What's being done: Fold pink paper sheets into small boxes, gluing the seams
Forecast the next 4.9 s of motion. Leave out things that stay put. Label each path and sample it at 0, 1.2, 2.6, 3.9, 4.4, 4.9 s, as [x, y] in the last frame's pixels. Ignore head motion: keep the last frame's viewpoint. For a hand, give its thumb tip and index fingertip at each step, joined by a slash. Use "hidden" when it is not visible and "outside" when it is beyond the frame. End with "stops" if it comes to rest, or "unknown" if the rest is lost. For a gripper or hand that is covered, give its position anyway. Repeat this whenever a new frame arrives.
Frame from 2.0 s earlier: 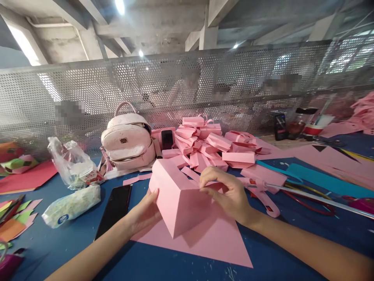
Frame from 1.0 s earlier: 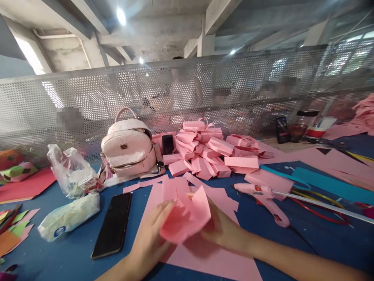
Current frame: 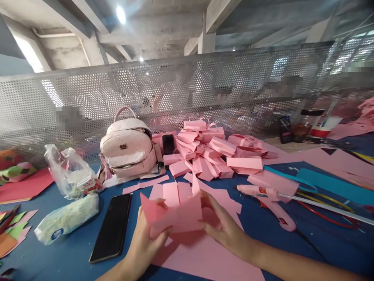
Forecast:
creased pink paper sheet: [175, 212] [182, 204] stops
left hand: [167, 223]/[165, 205] [172, 219]/[168, 197] [171, 218]/[168, 200] [172, 220]/[166, 222] [171, 216]/[166, 223] [173, 224]/[172, 220]
right hand: [199, 220]/[195, 191] [196, 216]/[193, 196] [197, 212]/[195, 193] [196, 215]/[205, 216] [196, 215]/[206, 216] [195, 225]/[200, 223]

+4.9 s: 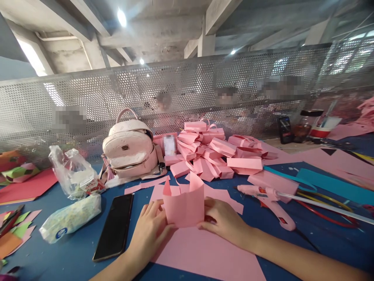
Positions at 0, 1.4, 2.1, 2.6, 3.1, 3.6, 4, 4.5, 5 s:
creased pink paper sheet: [184, 204] [188, 201] [183, 201] [178, 206] [182, 220] [172, 226] [173, 223] [180, 234] [179, 231]
left hand: [175, 224]/[173, 220] [173, 221]/[166, 193] [170, 218]/[164, 195] [174, 230]/[168, 216] [189, 276]/[185, 224] [140, 206]/[147, 219] [163, 214]/[166, 205] [166, 220]/[164, 227] [166, 215]/[171, 209]
right hand: [196, 224]/[201, 222] [199, 210]/[193, 194] [198, 211]/[192, 198] [201, 202]/[202, 201] [193, 239]/[186, 209] [198, 225]/[186, 211] [199, 222]/[187, 212] [196, 221]/[193, 222] [196, 216]/[202, 221]

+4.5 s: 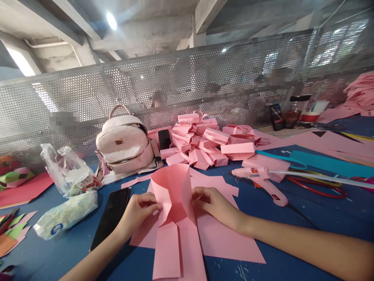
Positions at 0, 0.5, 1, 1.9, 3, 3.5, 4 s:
creased pink paper sheet: [175, 217] [174, 213] [177, 210] [173, 209] [182, 218] [186, 235] [183, 223]
left hand: [161, 205]/[160, 213] [161, 199]/[167, 195] [165, 208]/[166, 191] [159, 201]/[159, 190] [165, 201]/[172, 212] [170, 209]/[174, 222] [164, 207]/[159, 227]
right hand: [191, 202]/[188, 204] [190, 197]/[197, 203] [190, 208]/[186, 189] [192, 206]/[185, 184] [191, 209]/[182, 187] [161, 180]/[156, 162] [162, 167]/[160, 172]

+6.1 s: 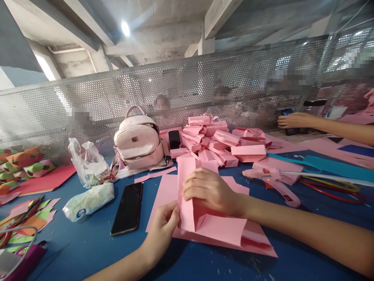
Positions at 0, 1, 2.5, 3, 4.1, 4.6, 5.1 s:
creased pink paper sheet: [205, 215] [206, 219] [207, 222] [207, 226] [202, 213] stops
left hand: [185, 202]/[187, 222] [174, 213]/[177, 200] [181, 216]/[185, 199] [180, 213]/[185, 197] [188, 204]/[189, 224] [190, 209]/[197, 214] [193, 212]/[196, 224]
right hand: [188, 195]/[186, 200] [189, 203]/[183, 206] [192, 188]/[188, 199] [196, 192]/[190, 195] [189, 197]/[189, 201] [189, 194]/[188, 199] [187, 191]/[188, 196]

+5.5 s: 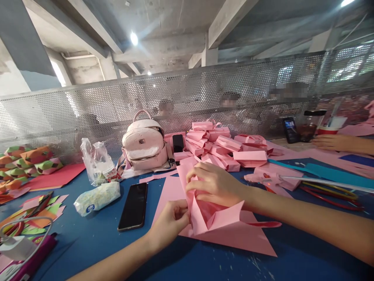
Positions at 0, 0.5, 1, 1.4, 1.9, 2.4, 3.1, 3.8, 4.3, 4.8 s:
creased pink paper sheet: [207, 211] [206, 218] [191, 200] [174, 185] [168, 183] [161, 179] [170, 186] [176, 192] [174, 187] [173, 193]
left hand: [200, 207]/[205, 222] [190, 198]/[196, 204] [214, 279]/[242, 253] [186, 210]/[174, 182] [174, 188]/[169, 175] [169, 177]/[169, 174] [182, 186]/[182, 187] [192, 196]/[190, 195] [183, 189]/[186, 193] [182, 192]/[185, 190]
right hand: [193, 192]/[188, 190] [195, 188]/[193, 188] [196, 166]/[195, 167] [186, 172]/[186, 168] [175, 190]/[170, 162] [178, 197]/[167, 173] [184, 183]/[176, 170] [193, 185]/[188, 185] [190, 189]/[189, 187] [189, 187]/[187, 187]

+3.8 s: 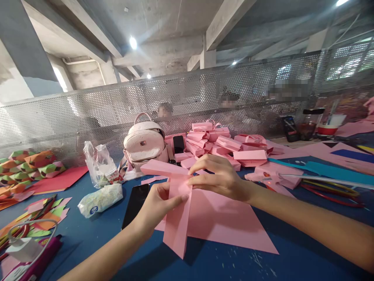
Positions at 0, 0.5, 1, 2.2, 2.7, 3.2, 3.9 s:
creased pink paper sheet: [177, 191] [175, 187] [175, 192] [182, 194] [182, 191] [187, 189] [187, 189]
left hand: [193, 195]/[191, 194] [184, 188]/[187, 192] [183, 191]/[186, 190] [186, 192]/[172, 173] [176, 191]/[185, 189] [183, 195]/[184, 201] [176, 198]/[187, 196]
right hand: [193, 184]/[189, 184] [191, 187]/[190, 186] [189, 186]/[187, 186] [192, 172]/[193, 175] [194, 179]/[194, 182] [193, 197]/[193, 190] [189, 199]/[184, 189]

